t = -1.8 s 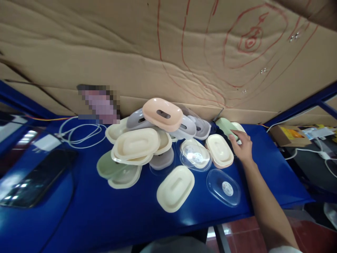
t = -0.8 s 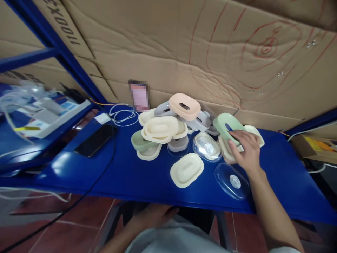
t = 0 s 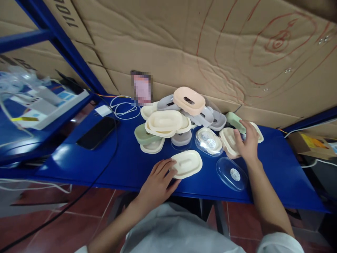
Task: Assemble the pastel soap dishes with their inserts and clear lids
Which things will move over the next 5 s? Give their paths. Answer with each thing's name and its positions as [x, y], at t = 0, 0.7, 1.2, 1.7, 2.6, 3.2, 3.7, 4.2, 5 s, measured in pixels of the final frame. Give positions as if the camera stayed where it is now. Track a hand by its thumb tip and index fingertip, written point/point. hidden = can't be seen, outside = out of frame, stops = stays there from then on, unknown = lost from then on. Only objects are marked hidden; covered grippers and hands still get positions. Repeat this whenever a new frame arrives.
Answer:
right hand: [236, 131]/[239, 121] [231, 133]/[229, 126] [230, 133]/[228, 128] [229, 134]/[226, 129] [226, 136]/[223, 131] [224, 139]/[220, 133] [225, 137]/[221, 136] [226, 138]/[222, 137] [211, 153]/[208, 140]

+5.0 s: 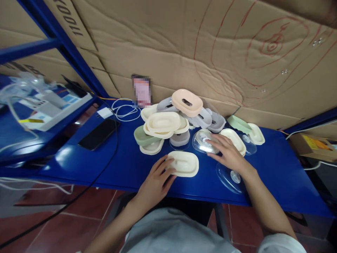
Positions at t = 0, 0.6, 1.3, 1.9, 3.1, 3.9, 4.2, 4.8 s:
cream soap dish base: [183, 164] [186, 167] [184, 167] [179, 169] hidden [168, 179] hidden hidden
grey soap dish insert: [180, 138] [180, 138] [180, 138] [178, 140] [177, 168] [187, 187] [176, 177] [178, 176]
clear lid with sticker: [231, 177] [231, 177] [231, 177] [231, 177] [231, 177] [231, 177] [231, 177] [222, 181]
left hand: [173, 175]/[177, 173] [176, 179]/[178, 176] [172, 177]/[175, 174] [167, 179]/[169, 177] [166, 180]/[172, 169] [168, 193]/[175, 173] [166, 190]/[172, 176] [165, 189]/[171, 166]
right hand: [209, 154]/[205, 141] [219, 146]/[216, 138] [230, 144]/[231, 133] [178, 143]/[174, 138] [183, 188]/[176, 175] [195, 209]/[189, 195] [184, 195]/[177, 186] [224, 199]/[228, 181]

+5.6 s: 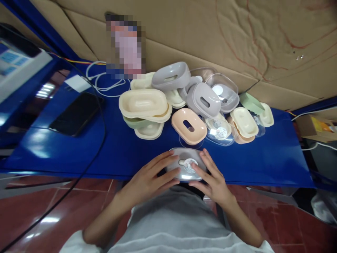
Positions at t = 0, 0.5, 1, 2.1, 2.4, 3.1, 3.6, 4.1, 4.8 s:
grey soap dish insert: [185, 164] [229, 171] [269, 154] stops
clear lid with sticker: [187, 164] [232, 171] [271, 154] stops
peach soap dish insert: [189, 126] [189, 126] [189, 126] [191, 184] [179, 168] [190, 159] [197, 152] [193, 155] [180, 157]
cream soap dish base: [144, 103] [144, 103] [144, 103] [144, 103] [144, 103] [173, 155] [168, 151] [169, 157] hidden
left hand: [175, 181]/[178, 172] [175, 177]/[182, 164] [184, 165]/[188, 157] [171, 160]/[179, 144] [151, 142]/[154, 122] [161, 167]/[167, 167] [158, 164]/[162, 163] [166, 169]/[175, 162] [169, 170]/[177, 159]
right hand: [192, 181]/[192, 166] [229, 185]/[239, 175] [208, 160]/[211, 143] [222, 206]/[208, 199] [198, 183]/[192, 177] [189, 165]/[189, 147] [198, 167]/[195, 153] [203, 173]/[198, 164] [223, 145]/[230, 130]

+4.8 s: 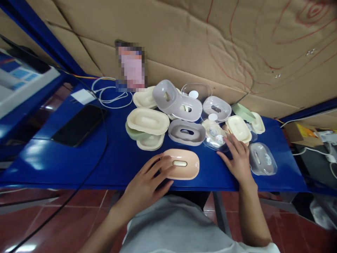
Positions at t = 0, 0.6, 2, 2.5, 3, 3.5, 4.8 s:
peach soap dish insert: [180, 164] [180, 164] [192, 166] [288, 154] [276, 149] [274, 152] [274, 152]
clear lid with sticker: [217, 138] [199, 165] [195, 165] [290, 153] [279, 149] [277, 151] [277, 151]
grey soap dish insert: [187, 132] [187, 132] [187, 132] [187, 132] [186, 133] [189, 166] [203, 158]
cream soap dish base: [148, 121] [148, 121] [148, 121] [148, 121] [148, 121] [148, 121] [167, 173]
left hand: [169, 178]/[176, 166] [167, 177]/[172, 161] [166, 180]/[169, 162] [169, 179]/[174, 168] [176, 151]/[184, 140] [175, 178]/[188, 172] [155, 190]/[172, 185]
right hand: [220, 152]/[225, 138] [208, 181]/[207, 167] [207, 179]/[206, 171] [278, 157]/[292, 157] [261, 160]/[270, 149] [211, 174]/[210, 166] [203, 171]/[201, 161]

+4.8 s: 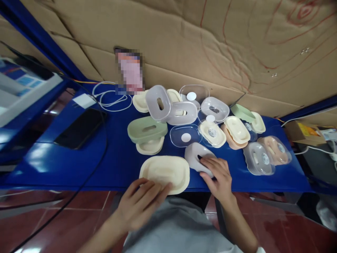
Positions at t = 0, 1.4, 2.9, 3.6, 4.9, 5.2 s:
grey soap dish insert: [202, 159] [182, 167] [181, 166] [181, 165] [118, 146] [118, 143]
clear lid with sticker: [186, 136] [186, 136] [180, 161] [183, 162] [117, 143] [117, 140]
green soap dish insert: [147, 129] [147, 129] [147, 129] [147, 129] [177, 140] [187, 143]
cream soap dish base: [150, 146] [150, 146] [150, 146] [150, 146] [150, 146] [162, 147]
left hand: [154, 191]/[170, 185] [144, 145]/[145, 135] [169, 179]/[176, 168] [169, 179]/[175, 169] [126, 161]/[108, 146] [160, 162]/[163, 153]
right hand: [201, 171]/[199, 162] [185, 182]/[179, 172] [191, 178]/[185, 159] [192, 179]/[183, 172] [182, 156]/[177, 148] [197, 159]/[191, 151]

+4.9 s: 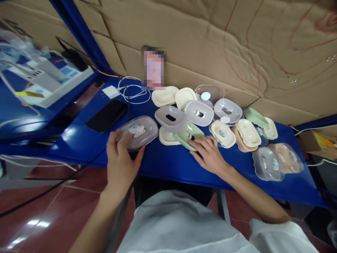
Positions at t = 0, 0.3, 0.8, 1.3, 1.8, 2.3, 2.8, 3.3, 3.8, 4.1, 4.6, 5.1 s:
grey soap dish insert: [137, 134] [133, 120] stops
clear lid with sticker: [137, 131] [132, 117] stops
green soap dish insert: [190, 135] [199, 138] [191, 149] [191, 151] [190, 156] [151, 161] [142, 143] stops
cream soap dish base: [170, 137] [178, 139] [188, 159] hidden hidden hidden hidden hidden hidden hidden hidden hidden
clear lid with sticker: [223, 133] [223, 133] [223, 133] [220, 134] [193, 154] [152, 159] [143, 140] stops
grey soap dish insert: [170, 117] [170, 117] [170, 117] [170, 117] [170, 117] [170, 117] [185, 148] [185, 152] [180, 155] [178, 154] [198, 148] [195, 148]
grey soap dish insert: [199, 113] [199, 113] [199, 113] [199, 113] [199, 113] [199, 113] [199, 113] [219, 110] [216, 115] stops
cream soap dish base: [185, 98] [185, 98] [185, 98] [185, 98] [185, 98] [185, 98] [185, 98] [185, 98] [183, 103] [189, 136] hidden hidden
left hand: [143, 148]/[131, 132] [172, 154]/[176, 146] [179, 161]/[187, 154] [180, 161]/[185, 146] [180, 165]/[187, 147] [145, 174]/[139, 158] [147, 163]/[148, 152] [173, 164]/[183, 160] [177, 168]/[180, 163] [172, 168]/[175, 165] [185, 159]/[196, 152] [184, 160]/[192, 155]
right hand: [192, 151]/[189, 142] [206, 155]/[202, 147] [193, 167]/[190, 159] [218, 146]/[221, 132] [198, 172]/[189, 159] [185, 146]/[176, 134] [196, 152]/[190, 145] [220, 126]/[217, 119] [188, 118]/[185, 116] [205, 155]/[199, 152] [202, 168]/[200, 156] [203, 166]/[198, 154]

